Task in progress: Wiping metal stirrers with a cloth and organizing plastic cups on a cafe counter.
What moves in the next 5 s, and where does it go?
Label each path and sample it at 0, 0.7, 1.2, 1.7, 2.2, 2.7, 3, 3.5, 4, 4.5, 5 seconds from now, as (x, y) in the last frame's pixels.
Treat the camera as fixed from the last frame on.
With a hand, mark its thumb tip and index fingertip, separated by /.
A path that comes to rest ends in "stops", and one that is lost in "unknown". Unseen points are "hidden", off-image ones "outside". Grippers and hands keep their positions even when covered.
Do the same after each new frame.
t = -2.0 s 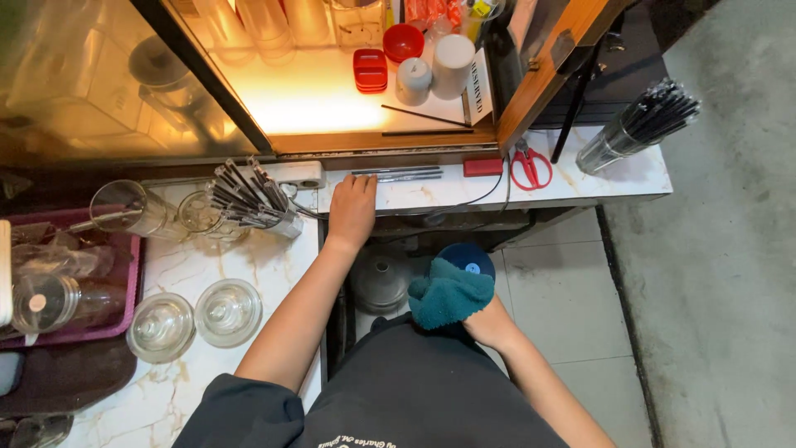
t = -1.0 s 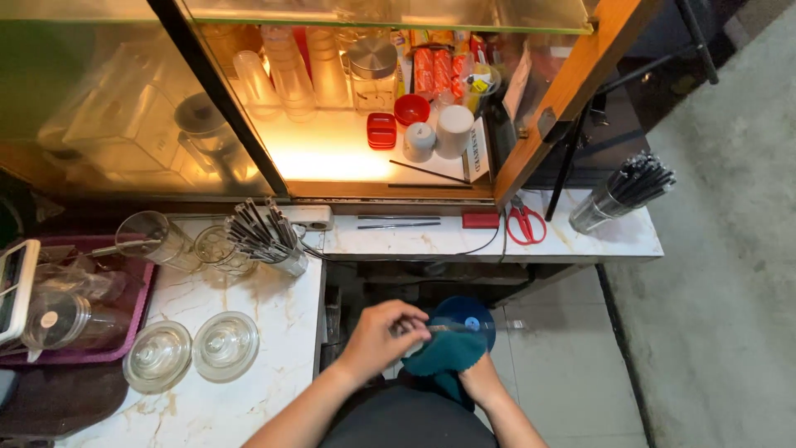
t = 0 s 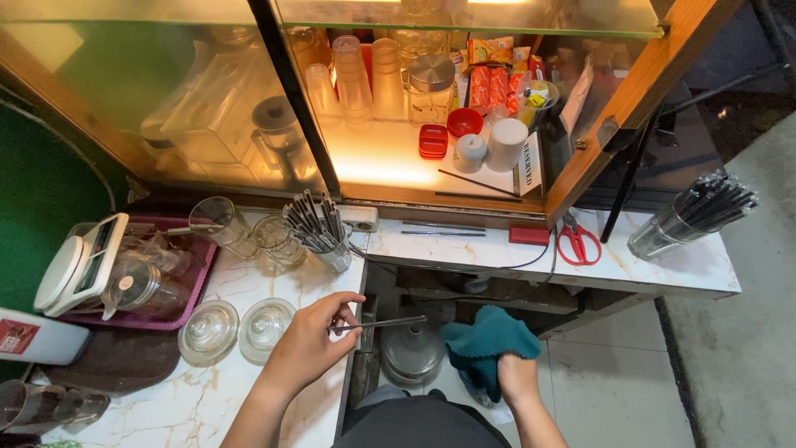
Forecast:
teal cloth: (488, 345) (447, 367) (453, 355) (445, 362) (463, 349) (479, 343) (453, 356) (439, 363) (447, 355) (451, 351) (465, 345)
metal stirrers: (379, 324) (473, 354) (485, 348) (478, 343) (430, 330) (408, 352) (452, 358) (474, 343) (436, 338) (398, 320) (292, 220)
left hand: (361, 331)/(362, 300) (452, 363)/(458, 326) (428, 364)/(429, 352) (428, 365)/(421, 359) (379, 337)/(377, 332) (411, 355)/(408, 345) (447, 362)/(446, 346) (421, 365)/(422, 356) (403, 347)/(404, 340) (360, 318)/(360, 314) (269, 220)/(249, 225)
right hand: (498, 332)/(488, 329) (438, 361)/(431, 345) (447, 350)/(440, 341) (442, 358)/(436, 353) (482, 326)/(471, 323) (443, 367)/(452, 357) (433, 361)/(430, 353) (436, 356)/(433, 355) (463, 331)/(449, 329) (473, 321)/(456, 323) (476, 320)/(459, 319)

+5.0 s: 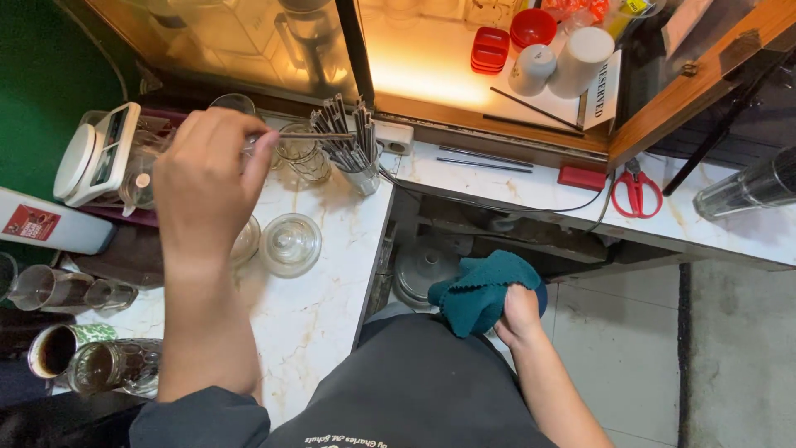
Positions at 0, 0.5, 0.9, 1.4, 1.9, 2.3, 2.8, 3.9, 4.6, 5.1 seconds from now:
teal cloth: (483, 290) (489, 292) (499, 293) (490, 290) (486, 286) (476, 289) (456, 299) (460, 300) (470, 300) (457, 310)
metal stirrers: (484, 164) (484, 164) (490, 151) (528, 233) (462, 269) (426, 245) (481, 276) (483, 288) (446, 265) (407, 258)
left hand: (277, 134)/(253, 138) (383, 153)/(385, 125) (453, 158)/(457, 151) (477, 251)/(479, 237) (423, 272)/(418, 239) (402, 229)/(386, 193) (485, 289)/(492, 256) (425, 297)/(431, 288) (415, 286)/(420, 255) (418, 266)/(429, 260)
right hand: (499, 266)/(479, 263) (505, 266)/(489, 266) (518, 273)/(507, 272) (489, 284)/(484, 273) (501, 269)/(489, 264) (472, 288)/(463, 277) (454, 313)/(452, 280) (480, 282)/(468, 277) (505, 278)/(484, 274) (466, 295)/(453, 295)

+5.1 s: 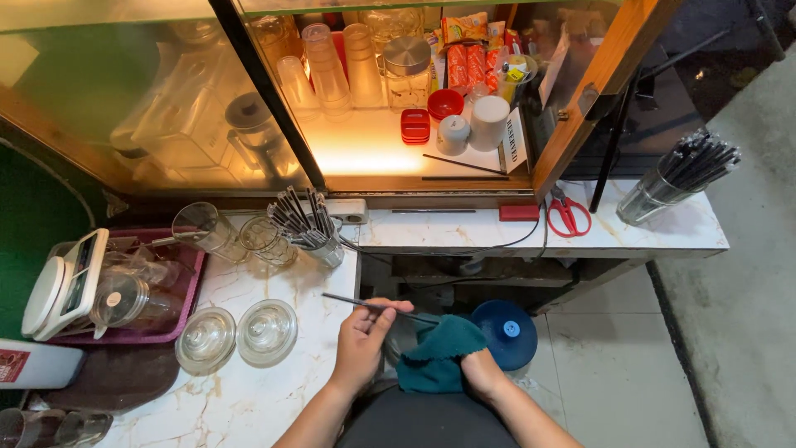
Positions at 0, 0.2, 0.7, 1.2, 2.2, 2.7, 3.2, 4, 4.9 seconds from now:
teal cloth: (440, 352) (451, 343) (442, 351) (456, 343) (444, 338) (453, 345) (475, 330) (471, 342) (467, 341)
metal stirrers: (381, 309) (403, 290) (454, 337) (430, 341) (436, 315) (437, 334) (306, 272) (324, 196) (279, 173)
left hand: (393, 315)/(402, 308) (403, 324)/(405, 299) (421, 359)/(429, 316) (413, 354)/(416, 337) (410, 331)/(413, 321) (418, 342)/(421, 332) (298, 286)/(292, 267) (320, 213)/(317, 214) (295, 213)/(305, 207)
right hand: (445, 336)/(434, 339) (436, 339)/(435, 339) (434, 349)/(425, 348) (457, 332)/(444, 323) (432, 347)/(423, 340) (464, 327)/(450, 320) (493, 310)/(482, 310) (481, 327)/(469, 324) (474, 325)/(462, 321)

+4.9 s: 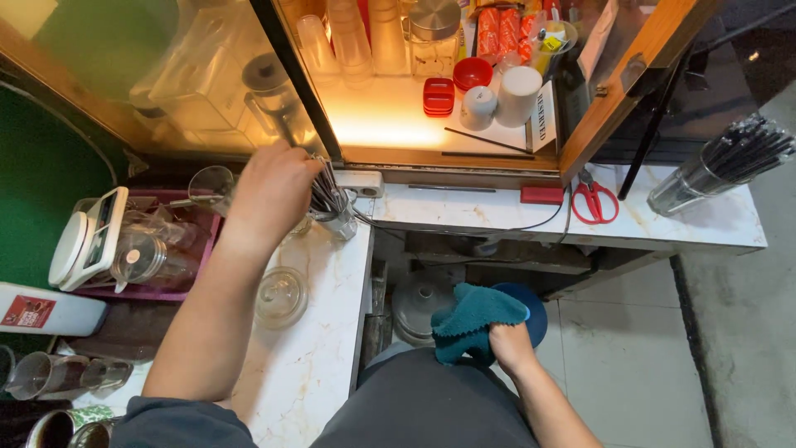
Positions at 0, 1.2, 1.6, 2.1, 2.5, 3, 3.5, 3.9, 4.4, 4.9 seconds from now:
teal cloth: (475, 321) (486, 331) (475, 329) (453, 338) (458, 338) (472, 325) (475, 326) (458, 333) (468, 332) (477, 321)
metal stirrer: (451, 188) (448, 198) (498, 288) (490, 340) (504, 331) (454, 308) (445, 301) (419, 306) (472, 303) (472, 317)
left hand: (304, 180)/(314, 175) (422, 199)/(423, 193) (456, 298)/(457, 289) (443, 336)/(441, 274) (437, 330)/(449, 315) (406, 309)/(404, 294) (391, 303)/(387, 277) (444, 320)/(451, 309) (440, 326)/(439, 319) (441, 332)/(438, 328)
right hand: (484, 305)/(471, 300) (500, 313)/(488, 310) (478, 319)/(467, 314) (437, 328)/(423, 309) (458, 331)/(447, 326) (489, 308)/(475, 299) (493, 308)/(481, 302) (472, 310)/(459, 310) (458, 335)/(447, 331) (485, 306)/(471, 300)

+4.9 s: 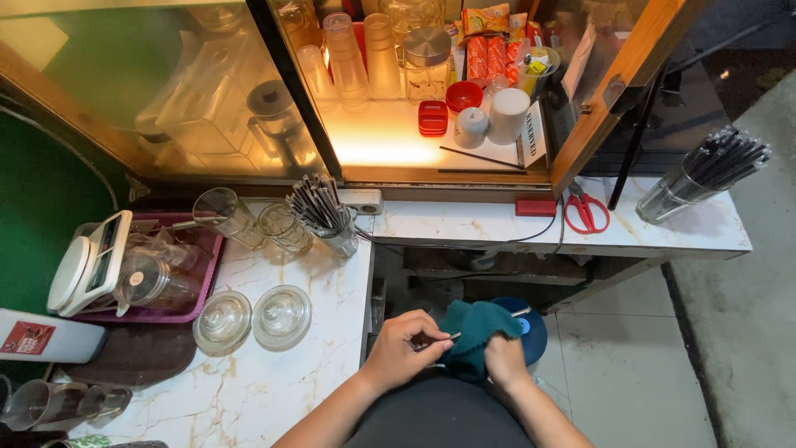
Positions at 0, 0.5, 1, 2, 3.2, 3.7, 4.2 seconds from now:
teal cloth: (476, 333) (480, 332) (465, 330) (469, 331) (552, 355) (634, 328) (660, 260)
metal stirrer: (473, 329) (434, 326) (397, 281) hidden hidden hidden hidden
glass of metal stirrers: (326, 220) (326, 220) (326, 220) (326, 220) (592, 174) (701, 201) (693, 183)
left hand: (443, 344)/(440, 340) (419, 333)/(417, 323) (374, 286)/(369, 279) (330, 228)/(274, 190) (595, 214)/(586, 175) (689, 238)/(677, 186) (682, 217)/(656, 169)
right hand: (484, 319)/(470, 313) (489, 318)/(480, 313) (482, 310)/(468, 309) (488, 313)/(472, 308) (569, 376)/(549, 333) (697, 351)/(655, 305) (692, 253)/(671, 226)

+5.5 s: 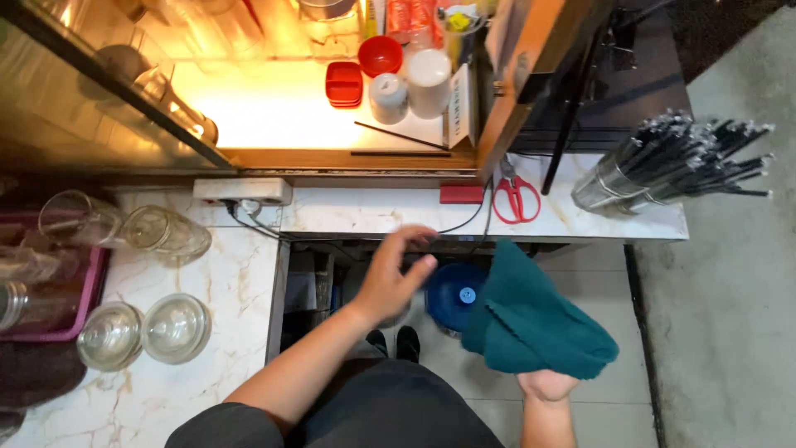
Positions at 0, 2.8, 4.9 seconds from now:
teal cloth: (535, 321) (324, 169) (324, 169)
clear plastic cup: hidden (263, 261) (176, 189)
left hand: (431, 261)/(431, 235) (297, 271)/(288, 267) (163, 290)/(100, 267)
right hand: (581, 335)/(545, 293) (294, 138)/(310, 85) unknown

